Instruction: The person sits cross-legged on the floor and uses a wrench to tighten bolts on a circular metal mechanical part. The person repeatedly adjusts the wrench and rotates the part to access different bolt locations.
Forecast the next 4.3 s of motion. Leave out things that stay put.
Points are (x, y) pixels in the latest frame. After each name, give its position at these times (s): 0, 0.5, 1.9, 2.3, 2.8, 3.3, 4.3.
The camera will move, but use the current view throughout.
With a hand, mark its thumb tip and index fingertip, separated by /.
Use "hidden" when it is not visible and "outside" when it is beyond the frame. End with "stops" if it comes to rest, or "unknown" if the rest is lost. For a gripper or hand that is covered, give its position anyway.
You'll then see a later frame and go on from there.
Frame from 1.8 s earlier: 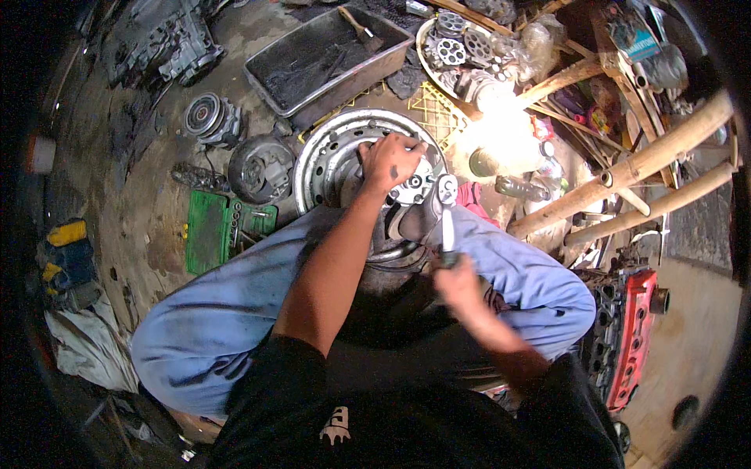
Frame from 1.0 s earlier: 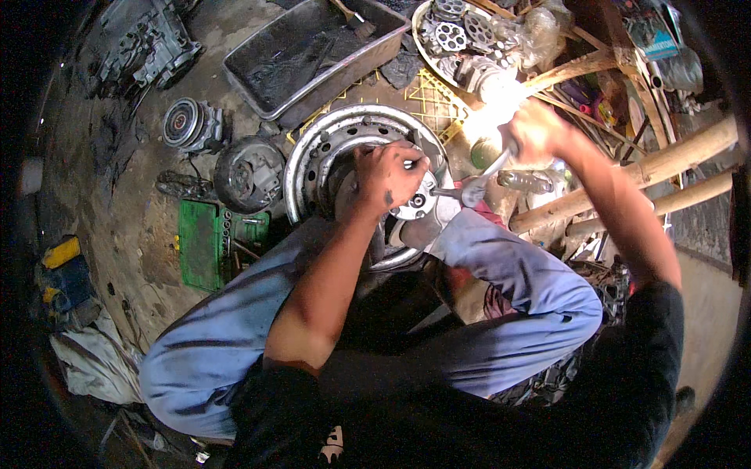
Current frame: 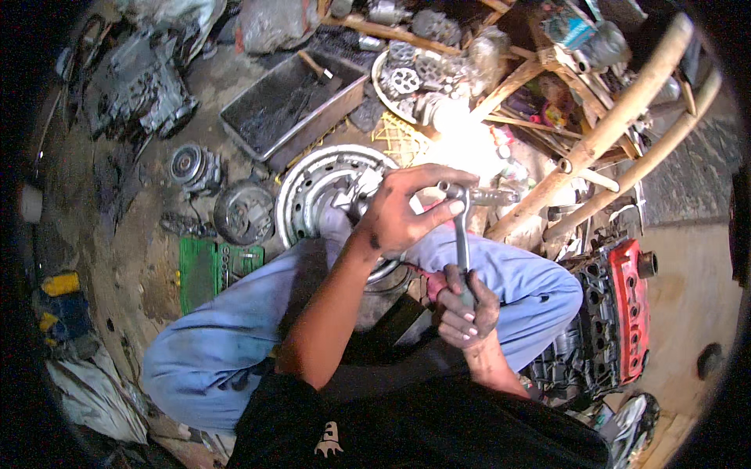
ratchet wrench: (462, 249) (484, 285) (426, 235) (411, 236) (429, 234) (448, 189) (455, 197)
left hand: (453, 204)/(467, 177) (517, 243)/(526, 216) (385, 178)/(380, 173) (382, 181)/(384, 173) (388, 192)/(395, 182) stops
right hand: (477, 271)/(460, 288) (497, 300)/(483, 334) (428, 247)/(428, 226) (407, 250)/(418, 227) (432, 245)/(430, 227) (466, 193)/(443, 189) (471, 198)/(448, 194)

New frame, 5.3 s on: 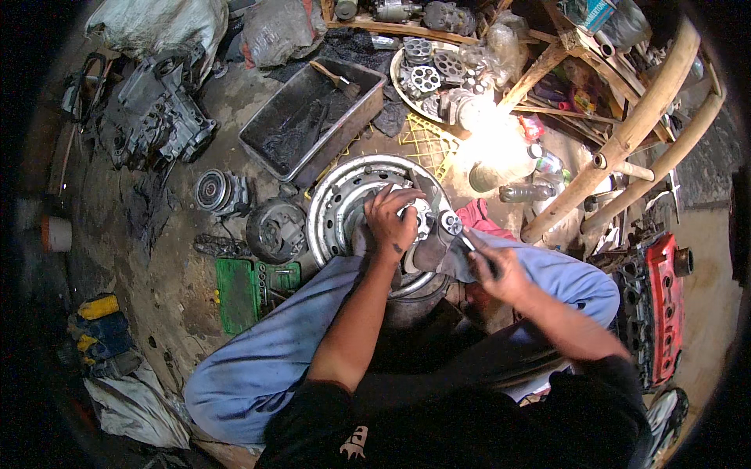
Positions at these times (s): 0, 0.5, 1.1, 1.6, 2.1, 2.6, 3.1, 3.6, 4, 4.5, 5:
ratchet wrench: (471, 246) (477, 206) (470, 247) (485, 202) (453, 261) (477, 186) (441, 255) (491, 212) (481, 199) (475, 204) (446, 247)
round silver metal compressor part: (410, 216) (405, 213) (410, 215) (409, 212) (408, 214) (408, 213) (410, 215) (410, 216) (414, 217) (404, 211) (391, 210)
left hand: (411, 207)/(421, 196) (409, 204)/(418, 195) (415, 205)/(423, 196) (414, 205)/(423, 195) (412, 205)/(420, 196) (412, 205)/(423, 192) (414, 204)/(422, 196) (417, 204)/(425, 195) (446, 222)/(432, 182) (423, 215)/(423, 199) (413, 219)/(417, 200)
right hand: (475, 260)/(467, 234) (486, 209)/(463, 201) (474, 257)/(468, 233) (494, 207)/(469, 200) (455, 267)/(459, 240) (491, 185)/(464, 192) (433, 267)/(445, 240) (503, 216)/(476, 201) (491, 202)/(462, 197) (488, 219)/(475, 192) (453, 284)/(455, 237)

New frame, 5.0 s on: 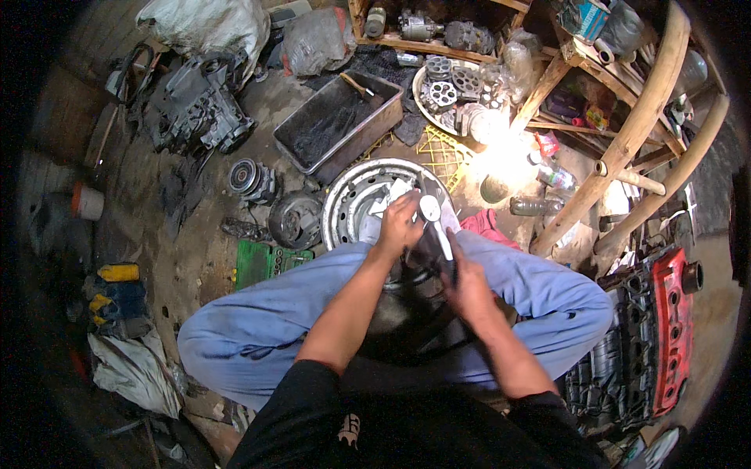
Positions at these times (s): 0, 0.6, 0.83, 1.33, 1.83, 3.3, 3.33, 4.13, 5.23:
ratchet wrench: (444, 242) (463, 174) (456, 167) (436, 250) (484, 183) (468, 169) (465, 168) (491, 231) (449, 240)
left hand: (418, 215)/(422, 198) (431, 218)/(431, 203) (434, 215)/(431, 200) (428, 218)/(431, 198) (435, 217)/(435, 199) (440, 216)/(433, 206) (440, 215)/(433, 206) (435, 216)/(430, 207) (433, 199)/(422, 188)
right hand: (448, 278)/(452, 232) (482, 137)/(472, 131) (474, 134)/(469, 129) (427, 296)/(444, 284) (508, 160)/(504, 155) (474, 133)/(471, 122) (473, 132)/(471, 122) (502, 256)/(512, 242) (470, 268)/(480, 257)

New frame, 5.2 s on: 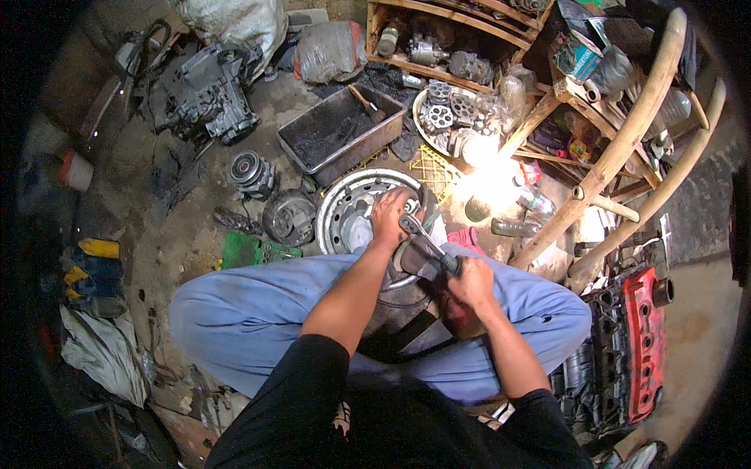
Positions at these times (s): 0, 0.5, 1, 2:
ratchet wrench: (433, 247) (471, 212) (475, 220) (441, 241)
left hand: (421, 210)/(412, 199) (418, 196)/(403, 188) (417, 194)/(399, 186) (419, 231)/(408, 208)
right hand: (451, 275)/(461, 265) (464, 244)/(465, 248) (466, 255)/(470, 260) (451, 260)/(451, 280)

